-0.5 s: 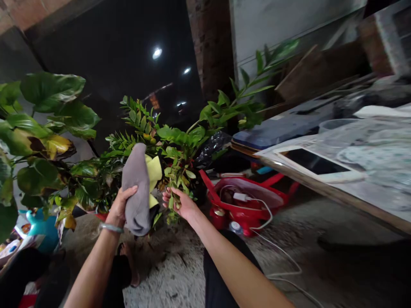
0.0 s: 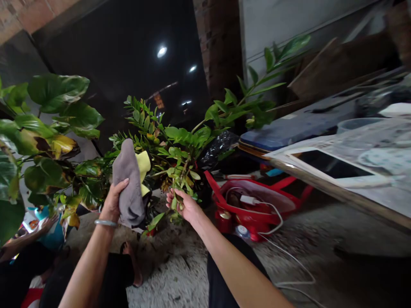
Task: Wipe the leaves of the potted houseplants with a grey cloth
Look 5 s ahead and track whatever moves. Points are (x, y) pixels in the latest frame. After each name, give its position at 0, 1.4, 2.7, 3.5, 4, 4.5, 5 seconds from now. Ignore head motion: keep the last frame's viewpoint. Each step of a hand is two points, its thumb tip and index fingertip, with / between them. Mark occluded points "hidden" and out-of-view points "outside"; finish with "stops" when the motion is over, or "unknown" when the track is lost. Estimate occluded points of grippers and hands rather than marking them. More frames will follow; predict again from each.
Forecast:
grey and yellow cloth: hidden (140, 217) (137, 174) (153, 224) (147, 215) (149, 214) (152, 235)
right hand: (172, 190)/(172, 190) (167, 193)/(169, 194) (166, 193)/(168, 194) (166, 193)/(168, 196) (169, 194)/(170, 195) (167, 195)/(168, 198) (178, 205)/(175, 204)

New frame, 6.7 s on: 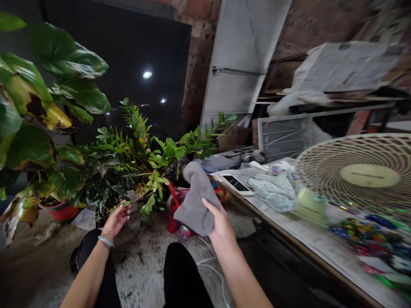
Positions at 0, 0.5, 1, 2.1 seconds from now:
grey and yellow cloth: (196, 199) (179, 235) (158, 244) (137, 260)
left hand: (125, 205)/(126, 201) (123, 205)/(124, 202) (123, 206)/(125, 203) (115, 214)/(110, 212)
right hand: (199, 200)/(202, 194) (180, 228)/(183, 215) (159, 233)/(161, 222) (138, 255)/(137, 224)

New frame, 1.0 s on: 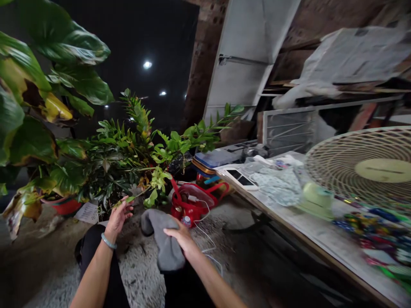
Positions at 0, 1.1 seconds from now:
grey and yellow cloth: (164, 238) (145, 256)
left hand: (127, 201)/(128, 198) (119, 209)/(113, 207)
right hand: (165, 228)/(166, 217) (145, 251)/(142, 220)

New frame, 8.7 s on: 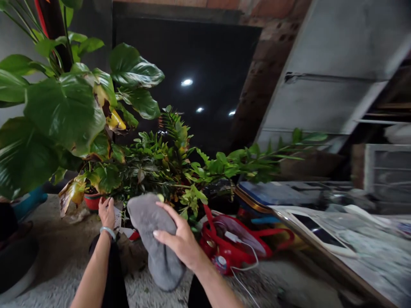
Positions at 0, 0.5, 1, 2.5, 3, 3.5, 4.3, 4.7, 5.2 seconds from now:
grey and yellow cloth: (159, 240) (155, 243) (146, 243) (154, 223) (138, 218) (133, 204) (146, 222) (158, 276) (252, 265)
right hand: (155, 235)/(154, 206) (153, 232)/(155, 209) (147, 228)/(148, 209) (155, 211)/(158, 199) (137, 217)/(140, 197) (132, 211)/(131, 190) (147, 227)/(147, 200) (157, 268)/(154, 234) (269, 258)/(254, 243)

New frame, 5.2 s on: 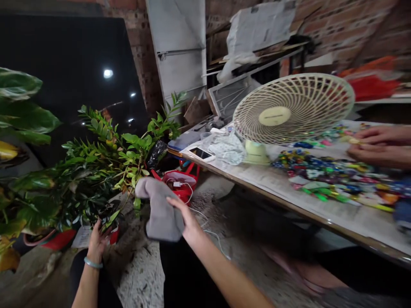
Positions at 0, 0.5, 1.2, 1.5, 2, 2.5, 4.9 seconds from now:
grey and yellow cloth: (161, 210) (155, 226) (164, 185) (145, 230) (135, 213) (140, 205) (149, 257)
left hand: (102, 221)/(102, 221) (113, 220)/(110, 215) (111, 220)/(109, 218) (109, 220)/(107, 219) (109, 221)/(108, 220) (108, 225)/(107, 223) unknown
right hand: (164, 199)/(162, 193) (152, 212)/(152, 196) (165, 181)/(165, 174) (146, 211)/(146, 206) (138, 205)/(137, 195) (140, 205)/(140, 197) (147, 248)/(141, 231)

